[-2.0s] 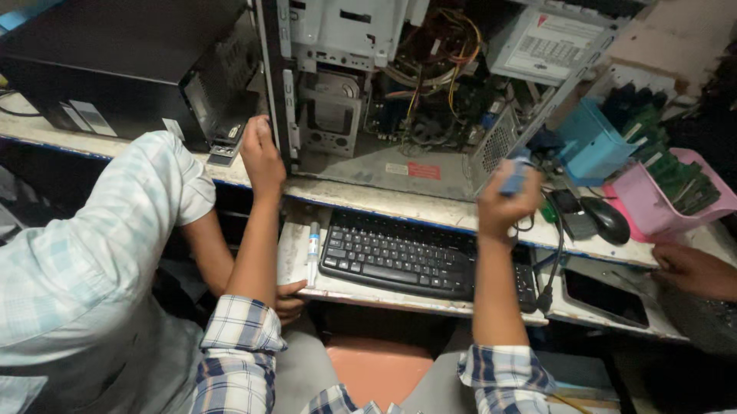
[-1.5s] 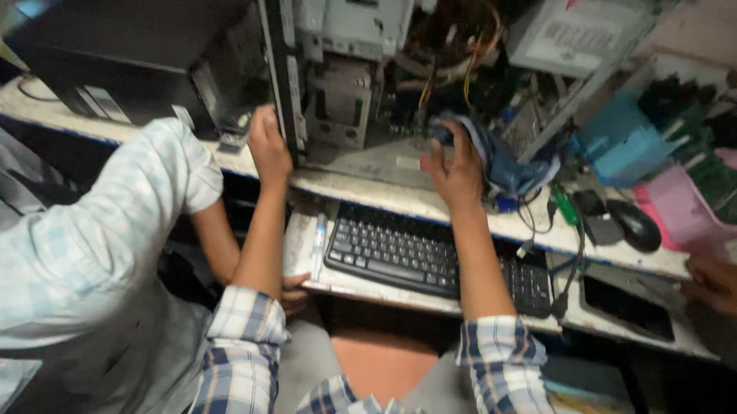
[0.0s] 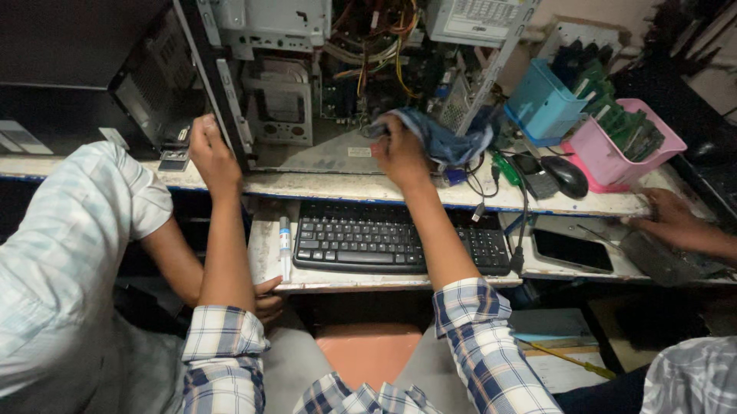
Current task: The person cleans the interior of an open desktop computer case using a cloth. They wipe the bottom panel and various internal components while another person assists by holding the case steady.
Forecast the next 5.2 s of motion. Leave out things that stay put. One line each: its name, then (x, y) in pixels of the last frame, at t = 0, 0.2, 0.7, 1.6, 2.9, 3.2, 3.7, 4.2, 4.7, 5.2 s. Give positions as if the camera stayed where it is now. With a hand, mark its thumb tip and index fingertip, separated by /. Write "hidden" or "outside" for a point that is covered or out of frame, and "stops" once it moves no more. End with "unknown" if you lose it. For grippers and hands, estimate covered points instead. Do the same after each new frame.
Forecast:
right hand: (383, 137)/(384, 116) (377, 144)/(375, 119) (391, 147)/(381, 126) (388, 142)/(385, 111) (394, 135)/(394, 111) (388, 137)/(389, 108) (392, 135)/(397, 105) (391, 134)/(391, 116) (392, 133)/(399, 110) (386, 134)/(394, 119)

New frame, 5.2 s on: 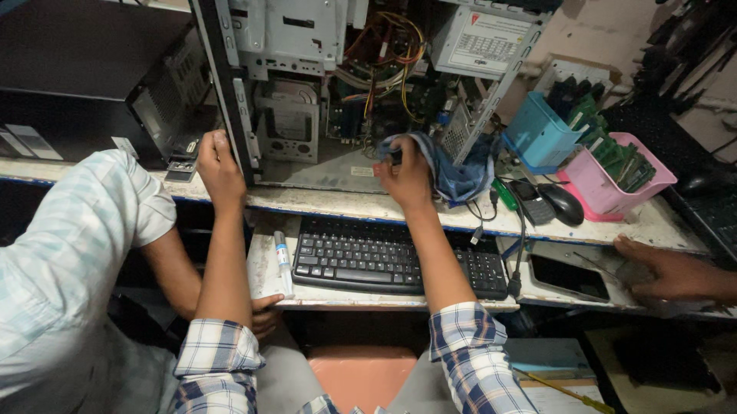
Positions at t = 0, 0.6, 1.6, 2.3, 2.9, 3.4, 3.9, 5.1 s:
right hand: (389, 157)/(396, 143) (394, 153)/(403, 140) (394, 157)/(404, 134) (394, 156)/(395, 139) (385, 159)/(387, 149) (383, 161)/(388, 140) (392, 156)/(398, 138) (384, 158)/(399, 127)

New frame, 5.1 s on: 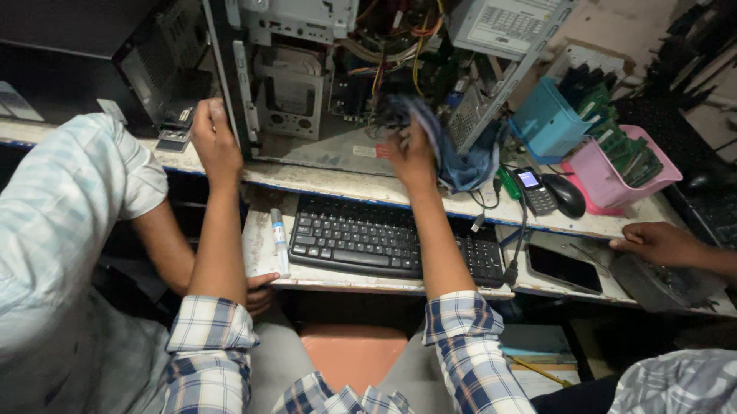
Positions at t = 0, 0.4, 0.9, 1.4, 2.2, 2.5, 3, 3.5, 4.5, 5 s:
right hand: (391, 136)/(409, 104) (394, 135)/(404, 138) (382, 147)/(386, 128) (386, 146)/(395, 115) (403, 136)/(408, 125) (394, 141)/(396, 122) (398, 140)/(409, 108) (402, 138)/(411, 116) (384, 151)/(396, 121) (379, 152)/(394, 122)

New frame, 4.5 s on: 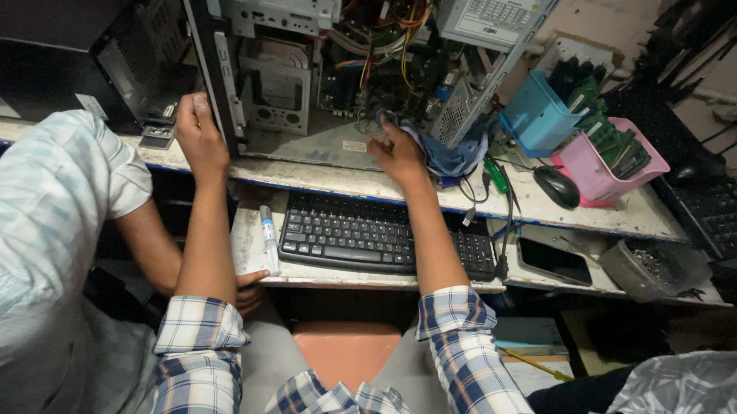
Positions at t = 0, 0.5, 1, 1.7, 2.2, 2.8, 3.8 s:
right hand: (371, 146)/(382, 117) (366, 147)/(380, 117) (380, 135)/(383, 117) (378, 137)/(385, 117) (385, 129)/(394, 112) (379, 136)/(389, 114) (372, 142)/(381, 112)

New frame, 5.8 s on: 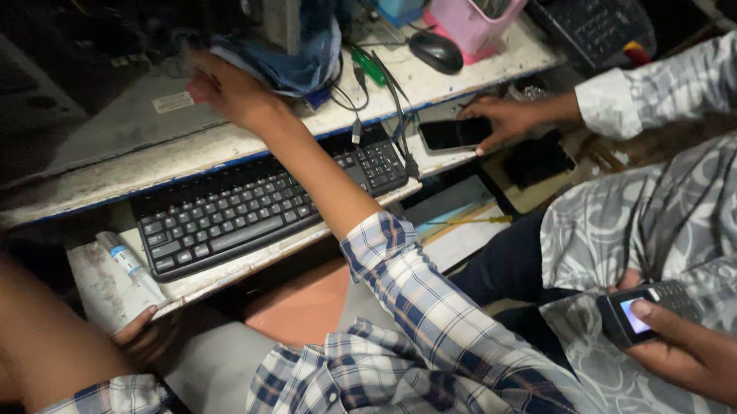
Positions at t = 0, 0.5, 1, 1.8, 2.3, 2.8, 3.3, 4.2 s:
right hand: (196, 81)/(187, 47) (192, 68)/(200, 26) (206, 66)/(213, 22) (198, 61)/(197, 22) (202, 70)/(200, 39) (207, 70)/(204, 42) (199, 76)/(195, 50) (191, 64)/(204, 55)

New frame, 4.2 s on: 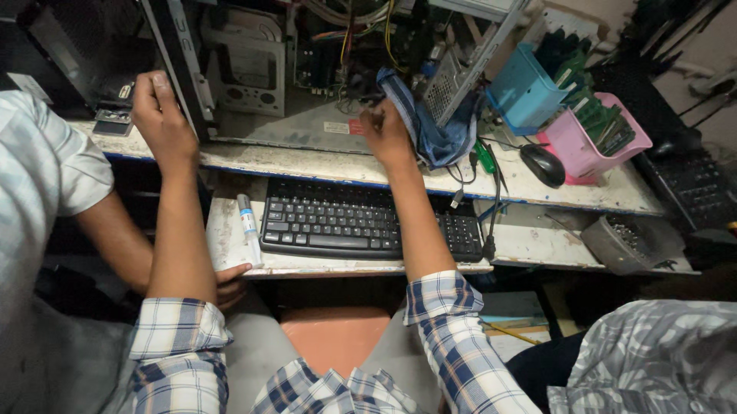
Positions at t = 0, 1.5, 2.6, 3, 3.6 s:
blue cleaning cloth: (435, 133) (405, 123) (428, 132) (422, 129) (430, 135)
right hand: (364, 113)/(377, 110) (348, 124)/(358, 104) (353, 124)/(363, 112) (358, 118)/(379, 91) (361, 117)/(368, 108)

